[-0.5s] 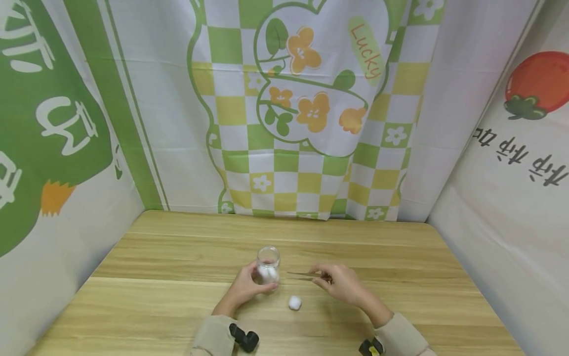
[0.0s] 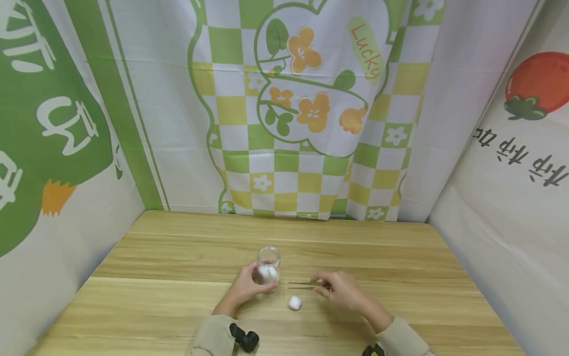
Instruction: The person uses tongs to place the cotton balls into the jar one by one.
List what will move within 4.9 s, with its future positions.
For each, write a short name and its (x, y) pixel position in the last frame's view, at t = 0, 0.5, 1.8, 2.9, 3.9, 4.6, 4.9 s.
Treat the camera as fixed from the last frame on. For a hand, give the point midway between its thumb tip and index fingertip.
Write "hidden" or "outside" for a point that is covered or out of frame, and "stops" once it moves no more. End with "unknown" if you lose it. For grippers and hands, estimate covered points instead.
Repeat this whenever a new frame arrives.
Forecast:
metal tweezers: (310, 286) (311, 293) (312, 298) (310, 287) (307, 272) (303, 262) (300, 260)
white cotton ball: (295, 303) (295, 303) (295, 305) (293, 291) (289, 275) (283, 264) (279, 262)
right hand: (305, 283) (305, 290) (308, 296) (307, 285) (304, 272) (299, 262) (295, 259)

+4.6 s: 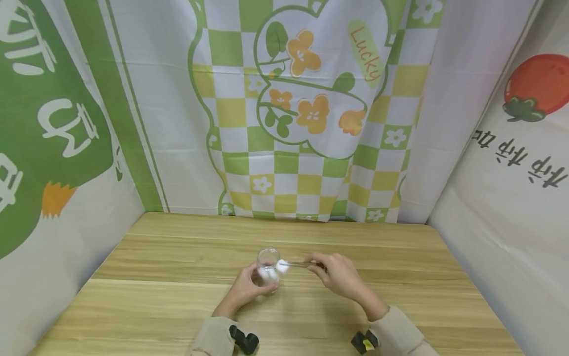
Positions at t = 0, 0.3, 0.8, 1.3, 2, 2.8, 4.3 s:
metal tweezers: (303, 264) (300, 261) (296, 257) (293, 256) (294, 257) (303, 257) (307, 270)
white cotton ball: (283, 266) (279, 263) (275, 258) (272, 256) (268, 263) stops
right hand: (298, 264) (295, 261) (290, 257) (288, 256) (288, 257) (297, 257) (300, 270)

